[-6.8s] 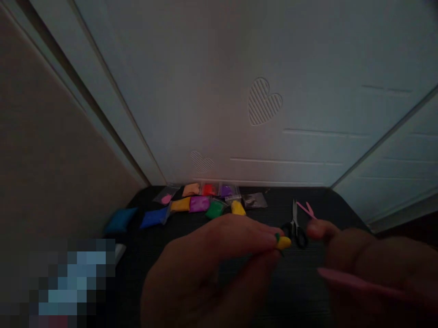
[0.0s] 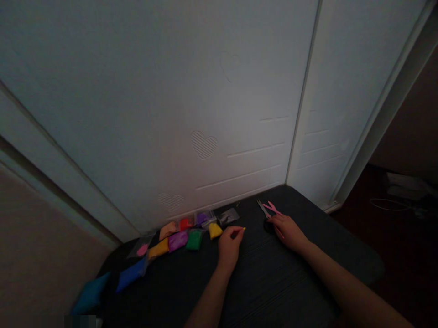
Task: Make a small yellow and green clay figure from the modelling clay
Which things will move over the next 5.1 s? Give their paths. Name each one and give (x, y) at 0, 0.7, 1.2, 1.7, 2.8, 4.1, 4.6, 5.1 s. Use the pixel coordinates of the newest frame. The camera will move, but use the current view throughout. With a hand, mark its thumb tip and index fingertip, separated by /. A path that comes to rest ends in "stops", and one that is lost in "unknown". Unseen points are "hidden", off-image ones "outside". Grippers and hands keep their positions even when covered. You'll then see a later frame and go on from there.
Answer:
small yellow and green clay figure: (244, 229) (252, 218) (252, 219) (250, 220) stops
pink sculpting tool: (279, 232) (280, 232) (281, 232) (281, 231) (286, 224) (289, 206) (282, 206) (282, 206)
left hand: (243, 230)/(244, 230) (251, 219)/(251, 219) (251, 220)/(251, 220) (249, 221)/(249, 221) (241, 219)/(242, 218) stops
right hand: (276, 228)/(268, 223) (277, 226)/(269, 221) (277, 226)/(269, 221) (277, 226)/(269, 222) (278, 219)/(274, 218) (292, 209)/(290, 208) (285, 214)/(285, 213) (285, 220)/(284, 214)

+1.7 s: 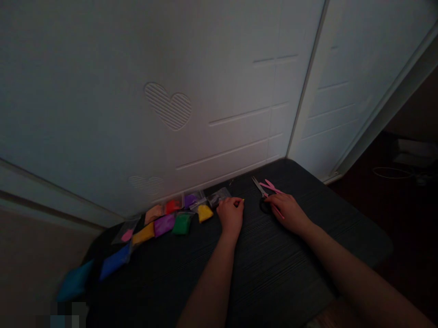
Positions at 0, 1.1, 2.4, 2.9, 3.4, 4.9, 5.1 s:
pink sculpting tool: (278, 211) (284, 205) (289, 184) (281, 184) stops
left hand: (242, 201)/(242, 201) (232, 201)/(234, 199) stops
right hand: (274, 207)/(265, 202) (275, 200)/(271, 198) (292, 188)/(289, 185) (283, 192)/(284, 192) (283, 199)/(282, 192) (287, 196)/(289, 196) (287, 195)/(289, 196)

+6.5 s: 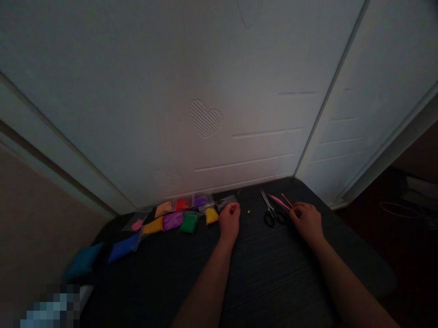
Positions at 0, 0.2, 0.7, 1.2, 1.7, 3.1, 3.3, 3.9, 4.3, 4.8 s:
left hand: (238, 206)/(240, 206) (239, 206)/(240, 206) (238, 207)/(240, 206) (239, 207)/(240, 206) (239, 206)/(240, 206) (239, 207)/(240, 206) (239, 207)/(241, 206) (227, 223)/(230, 221) (169, 235)/(172, 230) (139, 247)/(126, 237)

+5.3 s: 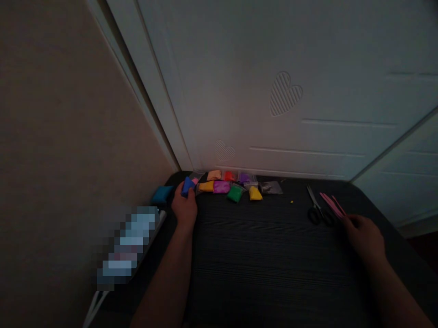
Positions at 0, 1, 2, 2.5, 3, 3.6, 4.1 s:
bag of green clay: (235, 193) (235, 193) (230, 197) (228, 197) (245, 209) (222, 194) (226, 195)
left hand: (191, 188)/(183, 182) (215, 193)/(210, 181) (235, 203)/(228, 193) (232, 201)/(228, 194) (245, 215)/(247, 200) (246, 199)/(242, 189) (257, 190)/(248, 191)
right hand: (344, 218)/(346, 219) (344, 218)/(345, 218) (344, 218)/(345, 218) (348, 216)/(349, 216) (262, 218)/(257, 216) (264, 214)/(260, 210) (273, 206)/(269, 203)

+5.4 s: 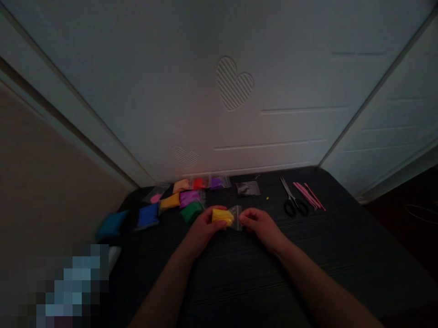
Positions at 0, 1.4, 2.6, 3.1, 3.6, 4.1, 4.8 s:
left hand: (226, 222)/(225, 209) (226, 217)/(232, 212) (219, 211)/(223, 209) (221, 211)/(220, 203) (235, 225)/(233, 222) (234, 226)/(234, 221) (231, 224)/(233, 222)
right hand: (241, 219)/(240, 221) (242, 217)/(238, 216) (240, 221)/(235, 222) (240, 221)/(239, 224) (239, 226)/(235, 225) stops

